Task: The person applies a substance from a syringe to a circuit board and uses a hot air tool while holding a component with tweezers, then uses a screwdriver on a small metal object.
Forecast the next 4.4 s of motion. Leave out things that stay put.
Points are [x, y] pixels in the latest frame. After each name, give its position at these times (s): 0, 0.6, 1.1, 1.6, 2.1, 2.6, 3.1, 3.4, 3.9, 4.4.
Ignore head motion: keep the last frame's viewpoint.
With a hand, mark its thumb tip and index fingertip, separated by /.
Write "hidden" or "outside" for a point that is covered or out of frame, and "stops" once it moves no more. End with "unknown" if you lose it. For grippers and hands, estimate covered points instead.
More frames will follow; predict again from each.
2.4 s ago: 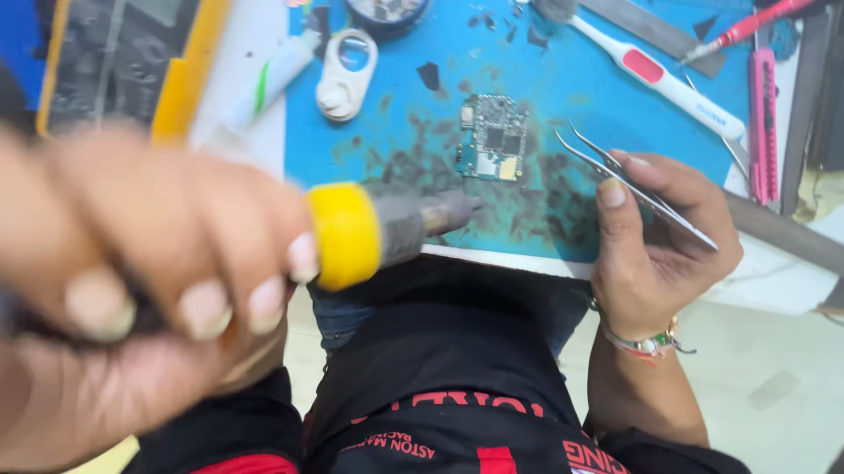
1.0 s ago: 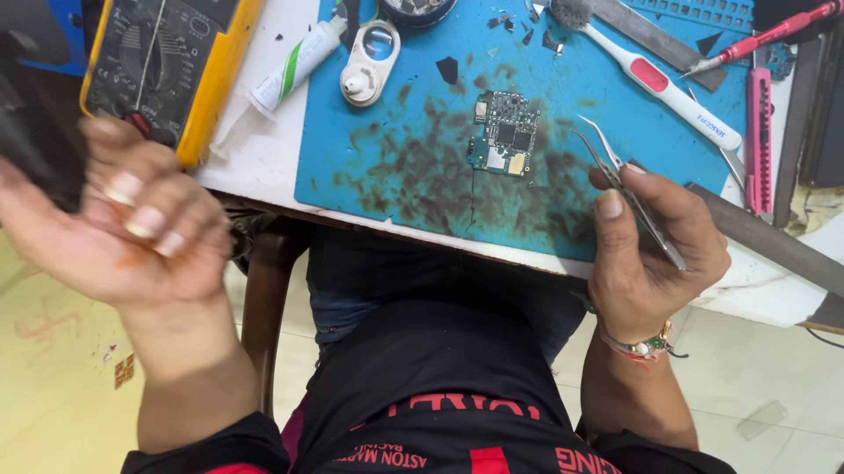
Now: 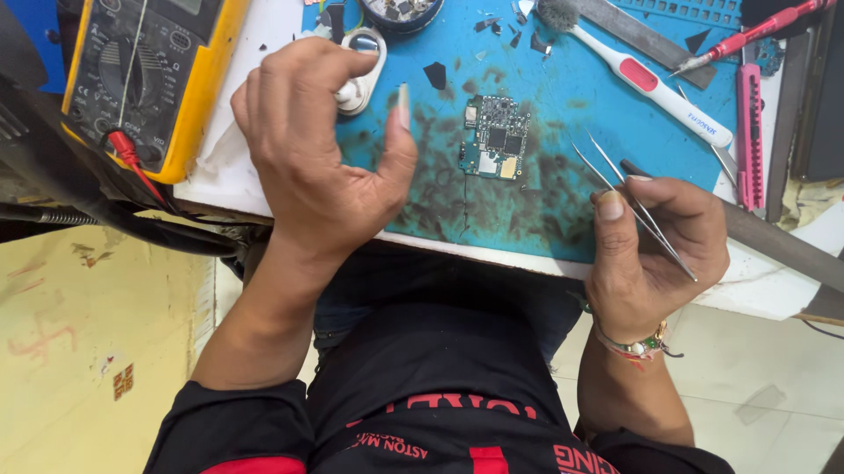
curved metal tweezers: [638, 211] [631, 212] [616, 217] [581, 205] [576, 206] [588, 205] [574, 199] [576, 202] [606, 194] [636, 152]
white and green syringe: [224, 142] [289, 77] [417, 156] [423, 162] [425, 165] [420, 157] [427, 164] [427, 165] [417, 148] [370, 93]
white magnifying loupe: [360, 71] [360, 71] [360, 71] [360, 71] [360, 71] [360, 71] [360, 71] [360, 71] [360, 71] [321, 35]
left hand: [403, 111]/[363, 60] [295, 112]/[269, 67] [419, 165]/[410, 130] [431, 168]/[424, 135] [435, 171]/[430, 142] [427, 164]/[419, 129] [434, 171]/[427, 137] [433, 172]/[426, 137] [415, 159]/[411, 117] [408, 135]/[400, 88]
right hand: [613, 194]/[641, 189] [604, 199]/[639, 184] [599, 211]/[615, 196] [564, 206]/[579, 191] [558, 207]/[572, 193] [569, 205]/[583, 190] [557, 199]/[571, 181] [559, 201]/[571, 185] [581, 189]/[597, 174] [598, 150]/[613, 137]

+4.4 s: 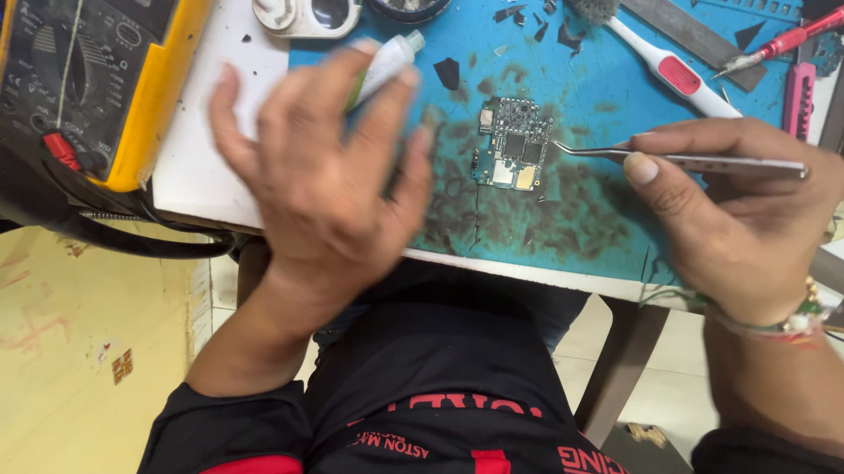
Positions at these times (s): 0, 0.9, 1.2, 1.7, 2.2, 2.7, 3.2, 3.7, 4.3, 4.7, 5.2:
curved metal tweezers: [679, 162] [661, 149] [662, 151] [663, 148] [660, 150] [680, 129] [684, 143] [641, 178] stops
white and green syringe: [367, 82] [337, 101] stops
left hand: [414, 142]/[405, 87] [484, 195]/[482, 179] [482, 191]/[481, 180] [483, 194]/[481, 182] [483, 196]/[483, 178] [498, 198]/[469, 158] [498, 202]/[497, 113] [475, 199]/[480, 182] [474, 191]/[479, 183] stops
right hand: [634, 158]/[651, 142] [622, 147]/[632, 138] [622, 150]/[633, 141] [624, 145]/[634, 136] [621, 147]/[632, 140] [645, 136]/[659, 118] [652, 139]/[664, 126] [604, 174]/[609, 157] [600, 176]/[604, 159] stops

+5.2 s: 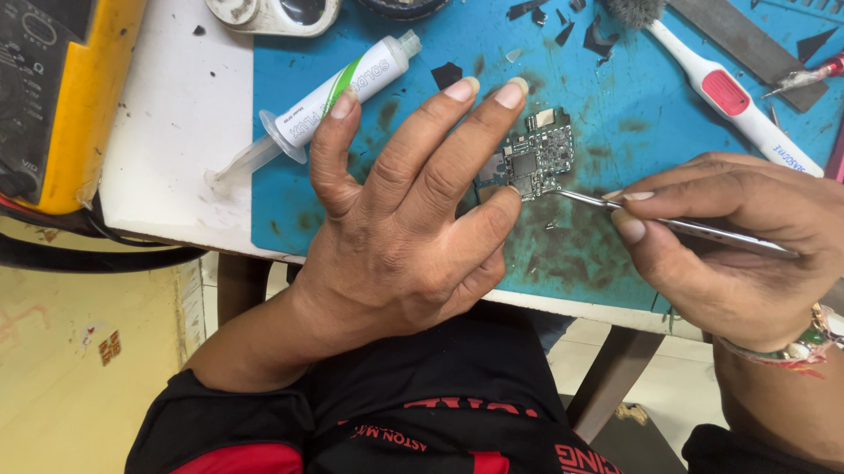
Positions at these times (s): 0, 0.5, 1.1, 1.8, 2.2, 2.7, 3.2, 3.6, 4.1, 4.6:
right hand: [631, 215]/[637, 197] [630, 216]/[636, 198] [629, 222]/[636, 202] [631, 218]/[638, 200] [633, 219]/[640, 199] [634, 215]/[642, 198] [638, 218]/[646, 200] [639, 220]/[647, 204] [643, 218]/[654, 203] [647, 220]/[655, 205]

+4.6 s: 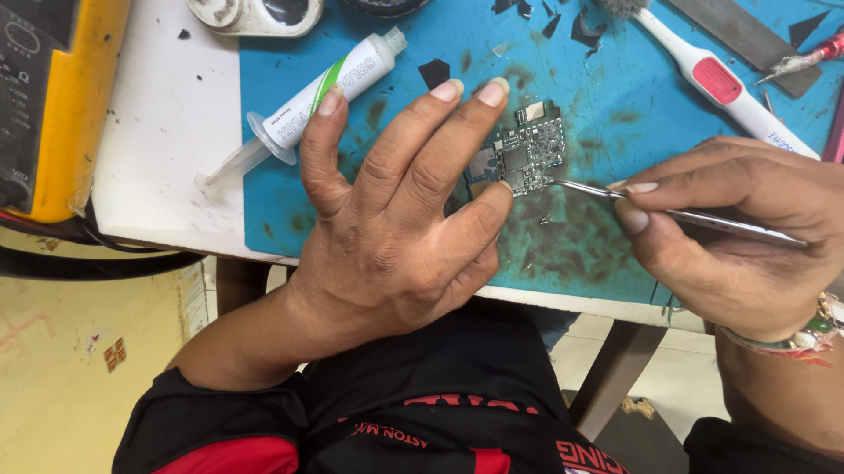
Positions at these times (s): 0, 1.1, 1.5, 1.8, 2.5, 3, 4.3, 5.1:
curved metal tweezers: [678, 213] [669, 214] [673, 215] [672, 215] [674, 215] [679, 214] [670, 217] [660, 219]
right hand: [637, 208]/[644, 192] [630, 212]/[635, 192] [635, 212]/[640, 193] [633, 211]/[640, 193] [633, 211]/[640, 194] [637, 209]/[642, 193] [629, 213]/[634, 193] [625, 217]/[625, 192]

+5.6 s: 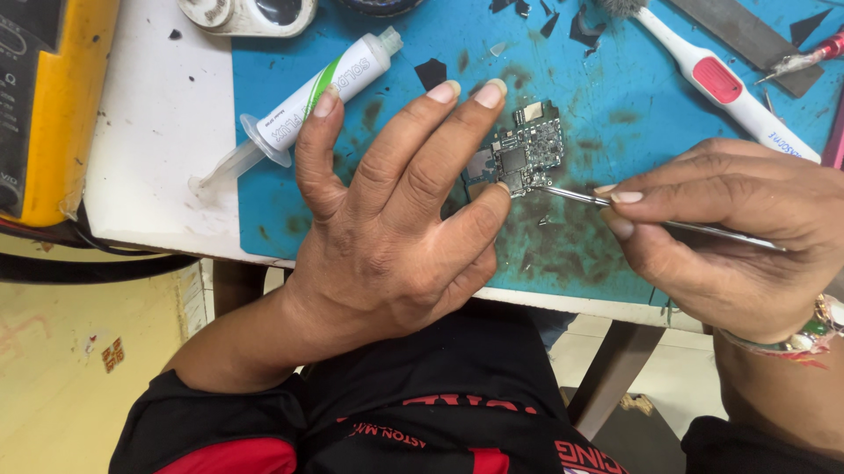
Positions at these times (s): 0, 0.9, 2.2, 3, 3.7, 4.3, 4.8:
curved metal tweezers: [663, 219] [668, 220] outside outside outside outside [687, 258]
small circuit board: [514, 151] [515, 151] [526, 119] [541, 101] stops
small flat metal file: [741, 33] [741, 33] [741, 33] outside outside outside [670, 295]
left hand: [469, 224]/[484, 206] [470, 225]/[483, 207] [503, 227]/[467, 145] [510, 228]/[461, 145] [510, 227]/[456, 138] unknown
right hand: [629, 215]/[626, 191] [627, 215]/[630, 193] [826, 274]/outside outside outside outside [688, 271]/[682, 263]

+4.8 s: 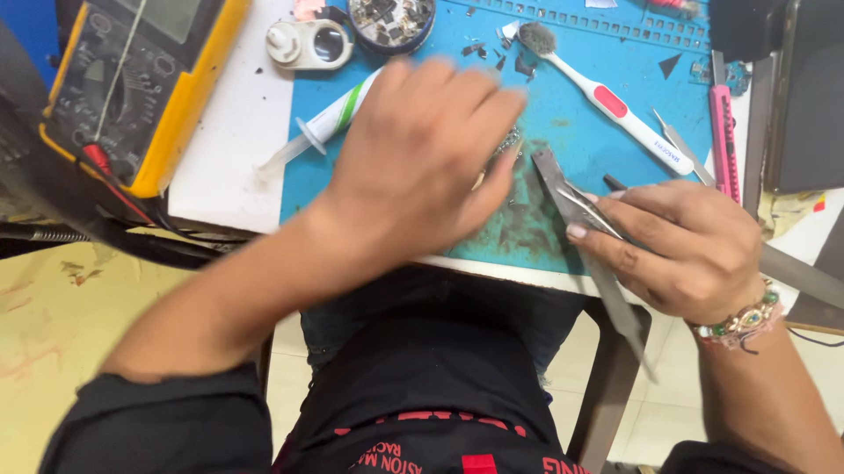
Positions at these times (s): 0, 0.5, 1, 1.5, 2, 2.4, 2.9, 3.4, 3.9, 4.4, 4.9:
black and yellow hot air gun: hidden hidden hidden hidden outside [123, 134] [427, 204] [261, 193] [289, 129] [316, 68] [345, 106]
curved metal tweezers: [591, 213] [585, 197] [527, 175] [632, 140] [670, 250] [543, 323] [393, 221] [698, 283] [626, 109] [621, 178] [647, 197]
small circuit board: [508, 142] [473, 157] [453, 167] [433, 178] [433, 178] [433, 178] [433, 178] [433, 178] [433, 178] hidden hidden
small flat metal file: [591, 250] [554, 198] [547, 201] [535, 197] [552, 204] [552, 204] [552, 204] [552, 204] [552, 204] [552, 204] hidden
left hand: [499, 155]/[510, 101] [456, 199]/[443, 131] [458, 209]/[428, 146] [271, 251]/[215, 225] [18, 194]/[7, 172] [225, 259]/[155, 226] [416, 402]/[403, 375] [111, 347]/[130, 224] unknown
right hand: [596, 226]/[586, 214] [558, 224]/[563, 203] [531, 214]/[514, 195] [595, 184]/[602, 165] [654, 269]/[672, 243] [501, 316]/[513, 328] [397, 253]/[355, 249] [671, 298]/[676, 182] [603, 114]/[604, 76] [574, 179]/[583, 161] [580, 214]/[601, 200]

